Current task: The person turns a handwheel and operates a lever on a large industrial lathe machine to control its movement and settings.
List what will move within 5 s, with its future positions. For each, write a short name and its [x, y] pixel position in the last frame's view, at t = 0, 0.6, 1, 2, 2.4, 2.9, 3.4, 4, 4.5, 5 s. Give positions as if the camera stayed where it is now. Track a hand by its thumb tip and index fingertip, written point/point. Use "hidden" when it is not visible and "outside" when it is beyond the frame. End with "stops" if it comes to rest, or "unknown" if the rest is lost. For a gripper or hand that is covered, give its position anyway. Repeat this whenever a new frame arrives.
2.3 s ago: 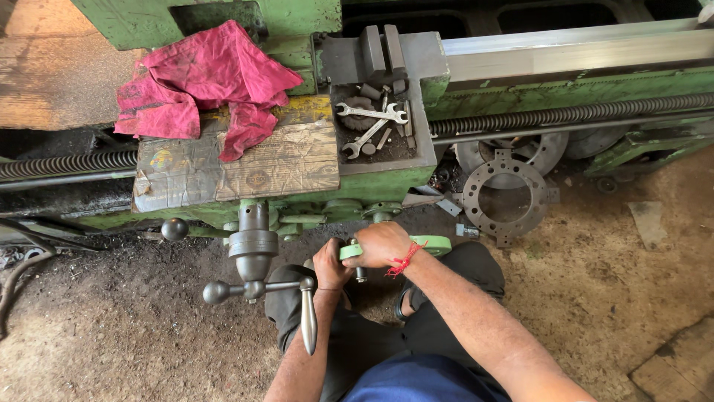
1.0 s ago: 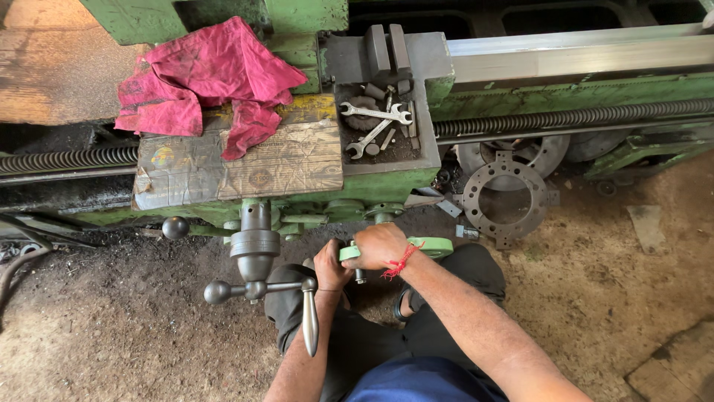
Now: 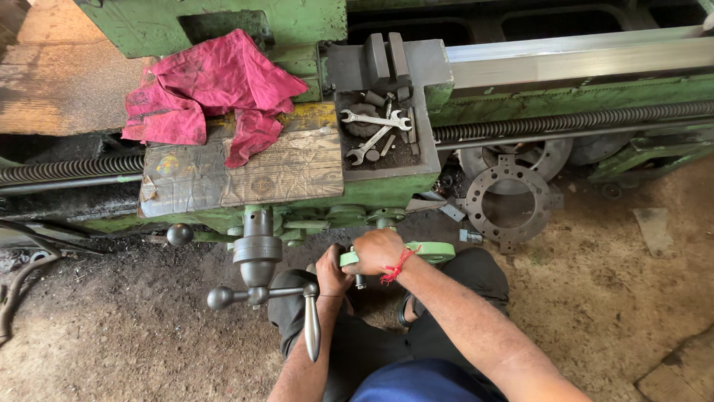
left hand: [356, 259]/[343, 252] [354, 259]/[343, 252] [354, 259]/[342, 251] [353, 259]/[342, 251] [353, 259]/[342, 252] [352, 259]/[342, 252] [349, 288]/[336, 247] [368, 277]/[341, 243] [361, 270]/[339, 253] [360, 271]/[335, 249]

